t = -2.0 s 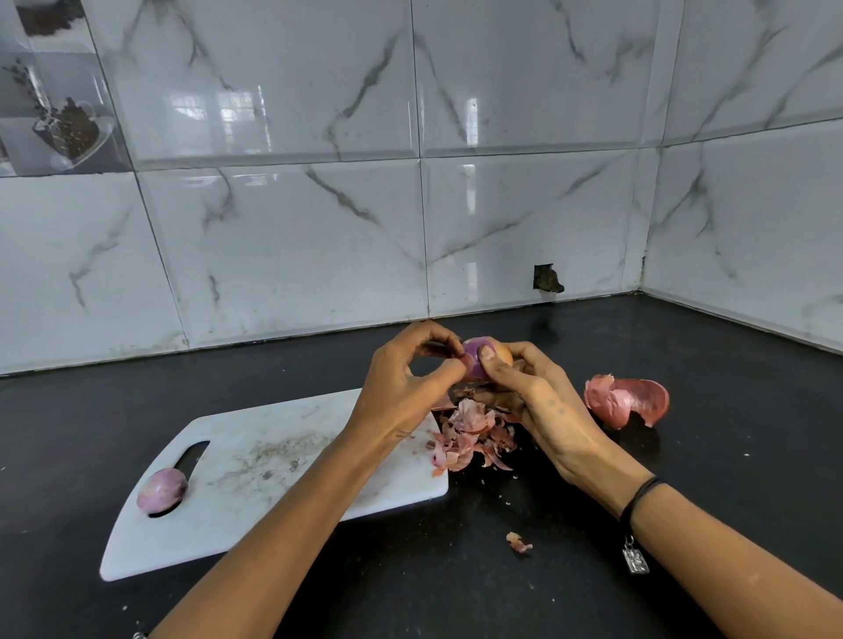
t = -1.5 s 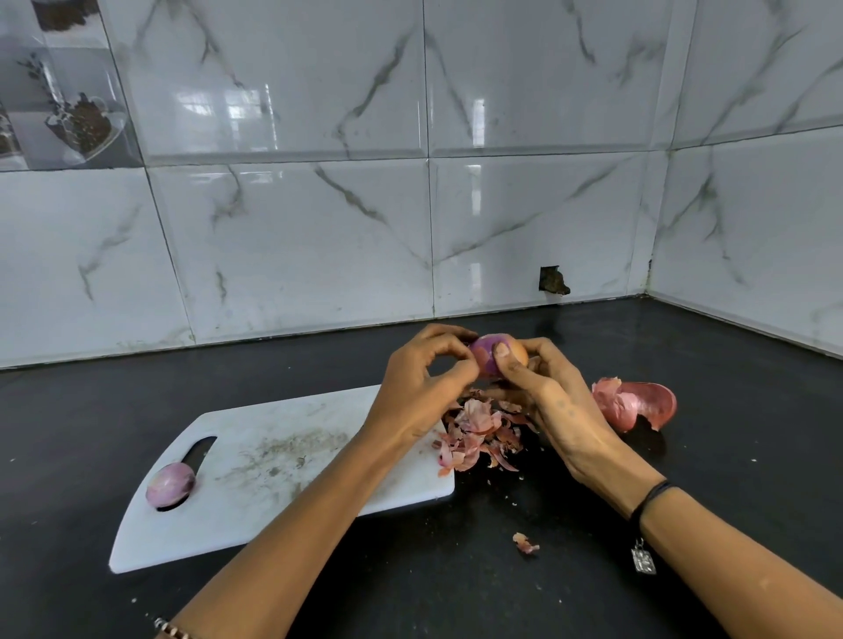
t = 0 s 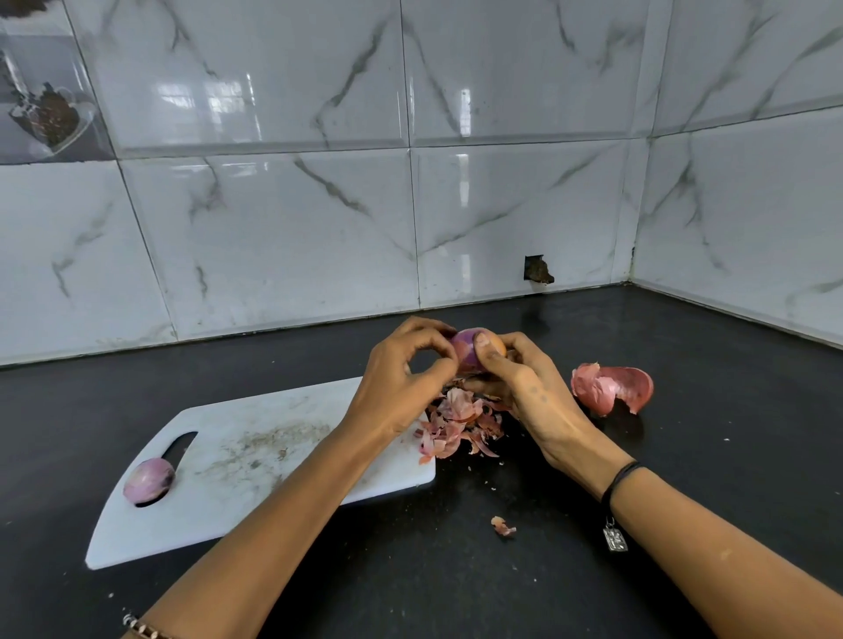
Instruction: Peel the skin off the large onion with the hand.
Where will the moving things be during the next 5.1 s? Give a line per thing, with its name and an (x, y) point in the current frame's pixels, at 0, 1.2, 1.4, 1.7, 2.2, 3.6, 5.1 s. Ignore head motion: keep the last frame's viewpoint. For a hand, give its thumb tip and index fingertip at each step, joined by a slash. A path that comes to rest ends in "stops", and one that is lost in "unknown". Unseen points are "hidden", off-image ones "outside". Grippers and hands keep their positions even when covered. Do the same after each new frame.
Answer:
large red onion: (476, 350) (474, 348) (473, 351) (475, 351) (467, 354) (494, 342) (413, 362)
left hand: (457, 360)/(465, 361) (448, 349)/(459, 336) (453, 352)/(454, 340) (456, 354)/(453, 342) (476, 381)/(454, 348) (469, 361)/(468, 353) (416, 311)/(440, 342)
right hand: (475, 340)/(472, 345) (478, 337)/(468, 338) (474, 343)/(466, 341) (474, 342)/(466, 342) (471, 347)/(466, 347) (515, 315)/(477, 345) (423, 394)/(450, 370)

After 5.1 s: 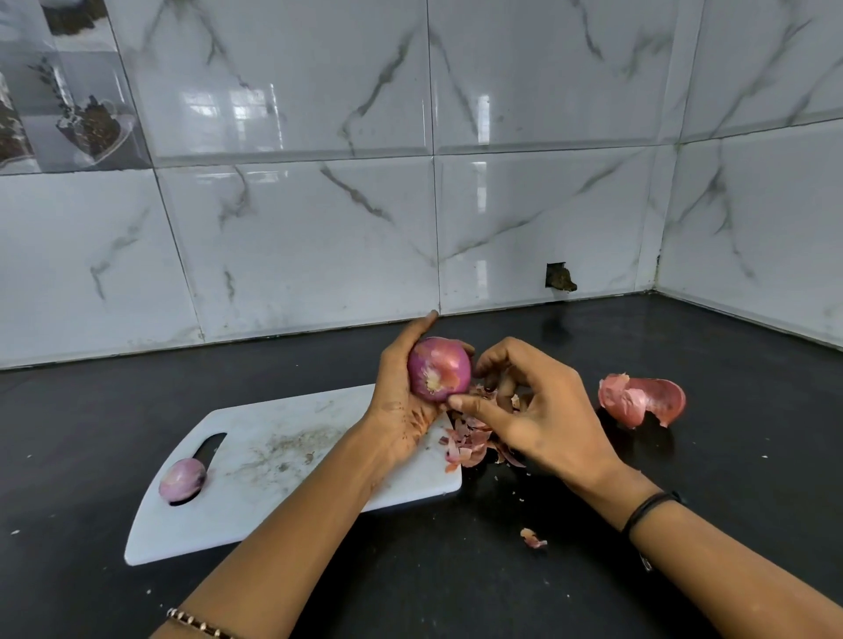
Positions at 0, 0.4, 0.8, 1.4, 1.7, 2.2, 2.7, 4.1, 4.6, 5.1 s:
large red onion: (440, 369) (451, 378) (454, 375) (451, 372) (453, 374) (451, 374) (454, 375) stops
left hand: (443, 319)/(467, 350) (462, 328)/(480, 351) (457, 323)/(480, 355) (452, 323)/(475, 351) (454, 325)/(476, 354) (454, 323)/(475, 352) (455, 325)/(478, 358) (444, 336)/(462, 366) (451, 338)/(463, 356) (450, 340)/(462, 360)
right hand: (451, 402)/(477, 378) (442, 409)/(475, 369) (447, 408)/(468, 374) (447, 402)/(478, 364) (446, 405)/(467, 366) (449, 400)/(476, 360) (450, 402)/(473, 370) (448, 402)/(479, 364) (458, 386)/(482, 355) (482, 366)/(474, 360)

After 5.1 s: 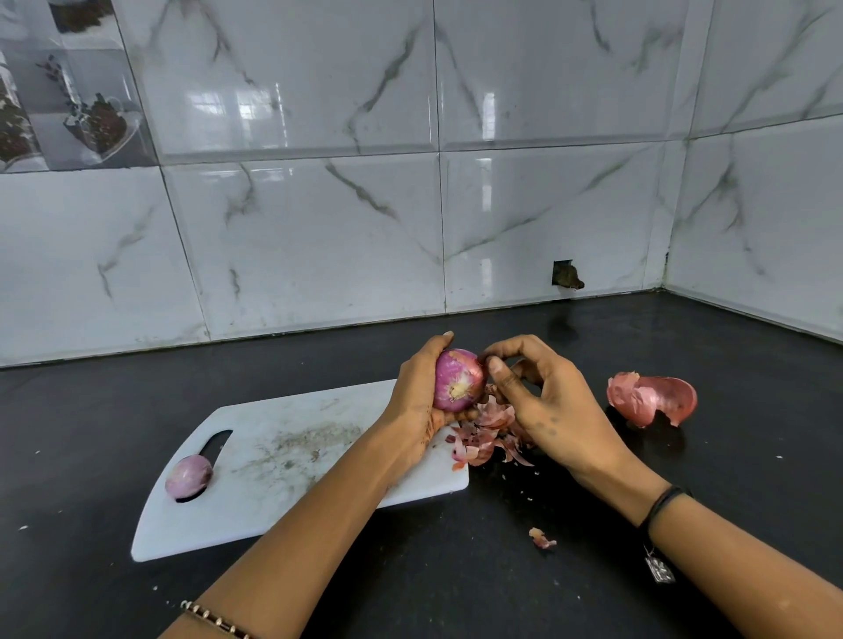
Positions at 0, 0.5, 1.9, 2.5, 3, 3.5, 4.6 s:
large red onion: (458, 379) (459, 380) (461, 374) (463, 379) (459, 385) (456, 389) (457, 399)
left hand: (457, 337)/(469, 357) (455, 337)/(469, 361) (448, 332)/(469, 361) (455, 326)/(485, 356) (447, 316)/(480, 362) (440, 318)/(471, 370) (440, 320)/(472, 377)
right hand: (489, 364)/(481, 358) (485, 367)/(484, 360) (482, 368)/(484, 362) (492, 357)/(496, 354) (446, 427)/(473, 383) (448, 427)/(479, 407) (447, 438)/(486, 396)

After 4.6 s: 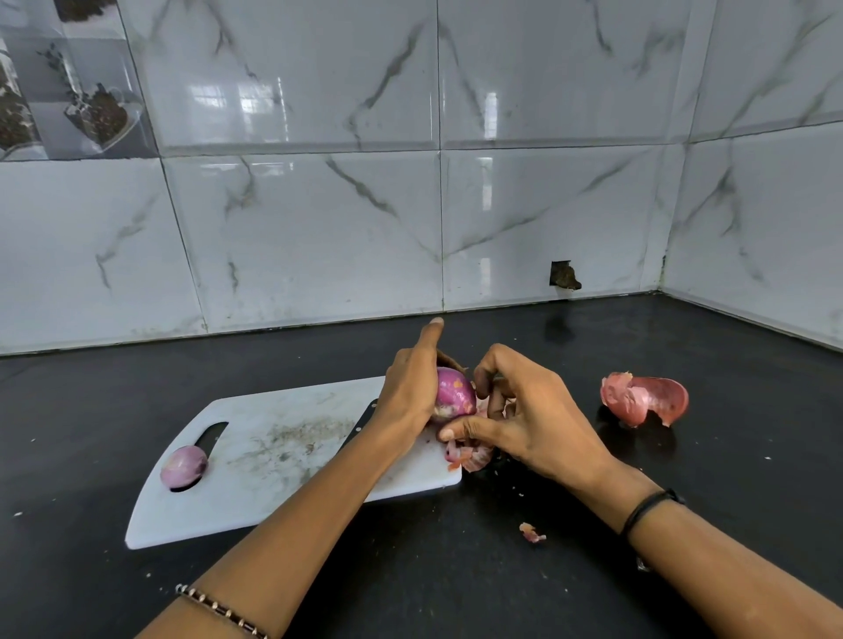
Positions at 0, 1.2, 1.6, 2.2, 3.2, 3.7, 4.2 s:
large red onion: (452, 395) (476, 383) (484, 388) (441, 382) (441, 368) stops
left hand: (437, 317)/(467, 374) (435, 328)/(466, 355) (444, 339)/(469, 360) (441, 344)/(455, 355) (439, 337)/(458, 337) (439, 339)/(454, 341) (433, 336)/(451, 337)
right hand: (440, 433)/(480, 393) (458, 420)/(486, 351) (459, 425)/(480, 354) (447, 429)/(462, 354) (439, 414)/(466, 377) (441, 416)/(464, 380) (440, 407)/(465, 365)

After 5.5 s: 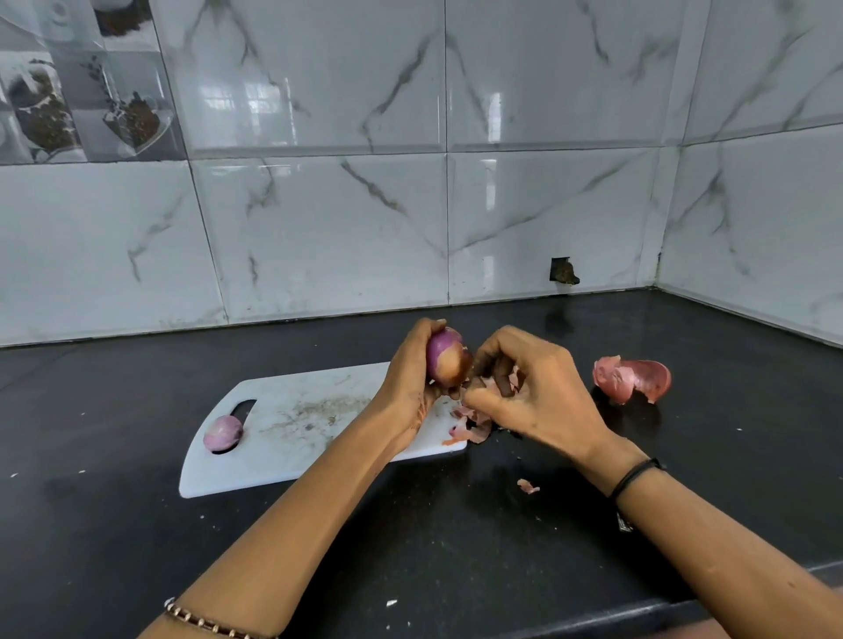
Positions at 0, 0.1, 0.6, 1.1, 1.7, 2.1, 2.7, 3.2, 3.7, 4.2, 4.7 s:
left hand: (442, 324)/(456, 333) (443, 325)/(455, 331) (434, 319)/(448, 322) (445, 319)/(459, 324) (447, 320)/(458, 320) (451, 320)/(461, 323) (446, 321)/(458, 322) (448, 324)/(455, 321) (455, 316)/(452, 324) (423, 309)/(444, 336) (425, 327)/(445, 358)
right hand: (466, 391)/(479, 375) (478, 365)/(480, 353) (457, 364)/(479, 348) (450, 375)/(470, 345) (450, 376)/(469, 359) (451, 375)/(469, 346) (451, 372)/(473, 340) (471, 357)/(471, 350) (463, 374)/(472, 367) (462, 389)/(473, 381) (471, 371)/(476, 364)

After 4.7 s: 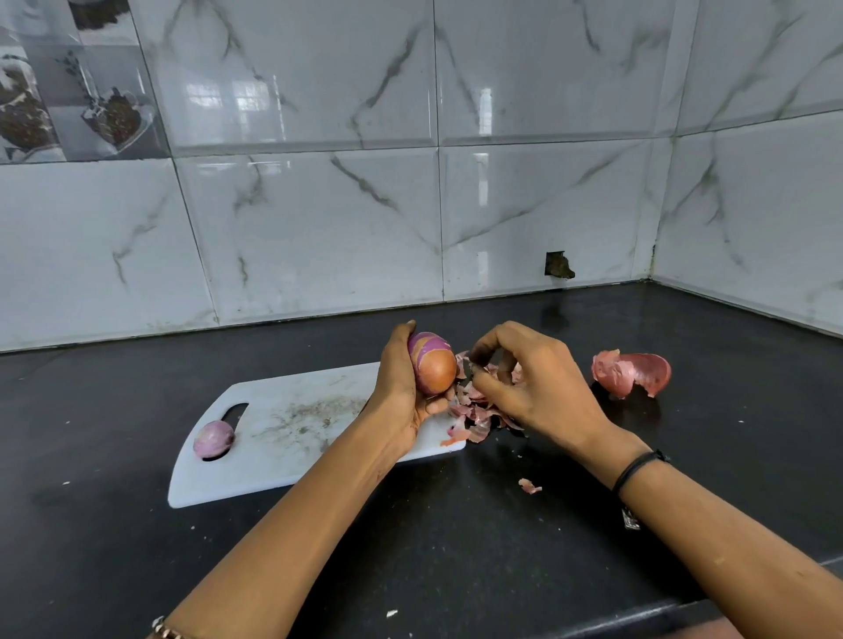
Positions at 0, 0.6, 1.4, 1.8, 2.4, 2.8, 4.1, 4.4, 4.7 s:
large red onion: (432, 364) (445, 365) (444, 369) (442, 366) (431, 365) (429, 360) (440, 364) (446, 355) (451, 356)
left hand: (420, 325)/(441, 357) (444, 331)/(458, 368) (442, 336)/(454, 375) (438, 335)/(453, 373) (434, 332)/(449, 369) (430, 327)/(456, 367) (439, 325)/(462, 368) (450, 323)/(464, 342) (453, 322)/(467, 344)
right hand: (469, 369)/(474, 361) (439, 396)/(460, 353) (440, 393)/(458, 360) (438, 394)/(463, 354) (464, 367)/(460, 364) (466, 357)/(467, 360) (466, 360)/(472, 349) (441, 386)/(465, 348) (442, 387)/(467, 346)

